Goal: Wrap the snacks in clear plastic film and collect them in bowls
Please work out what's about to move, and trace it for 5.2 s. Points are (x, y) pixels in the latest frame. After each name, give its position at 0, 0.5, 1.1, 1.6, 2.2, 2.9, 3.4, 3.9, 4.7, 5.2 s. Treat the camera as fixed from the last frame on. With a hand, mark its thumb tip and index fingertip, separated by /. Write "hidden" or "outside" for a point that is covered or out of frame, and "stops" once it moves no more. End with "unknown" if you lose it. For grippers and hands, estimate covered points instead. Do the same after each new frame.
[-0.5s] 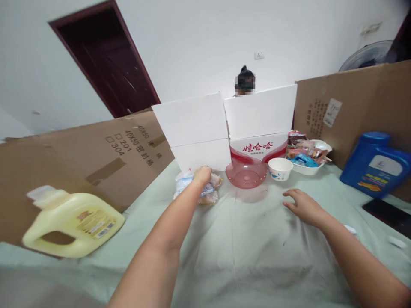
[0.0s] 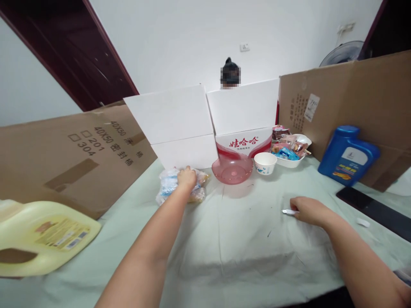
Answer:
white utility knife: (290, 212) (272, 200) (250, 195) (280, 205) (285, 202) stops
silver snack packet: (198, 178) (195, 177) (249, 223) (251, 219) (251, 200) (239, 202) (238, 203) (242, 209) stops
clear plastic film: hidden hidden hidden hidden (244, 198) (242, 201) (239, 203) (246, 202) (249, 198) (248, 218)
left hand: (196, 175)/(195, 172) (189, 174)/(191, 175) (235, 220)/(238, 220) (240, 225)/(240, 209) (220, 205)/(217, 207) (208, 199)/(208, 200) (223, 209)/(226, 205) (222, 209)/(226, 211) (225, 216)/(230, 205) (229, 217)/(234, 215)
right hand: (299, 212)/(294, 212) (277, 201)/(275, 201) (261, 202)/(253, 198) (286, 206)/(282, 203) (264, 194)/(263, 195) (271, 195)/(269, 191) (253, 204)/(249, 197) (267, 187)/(267, 190) (254, 216)/(251, 202) (251, 218)/(246, 210)

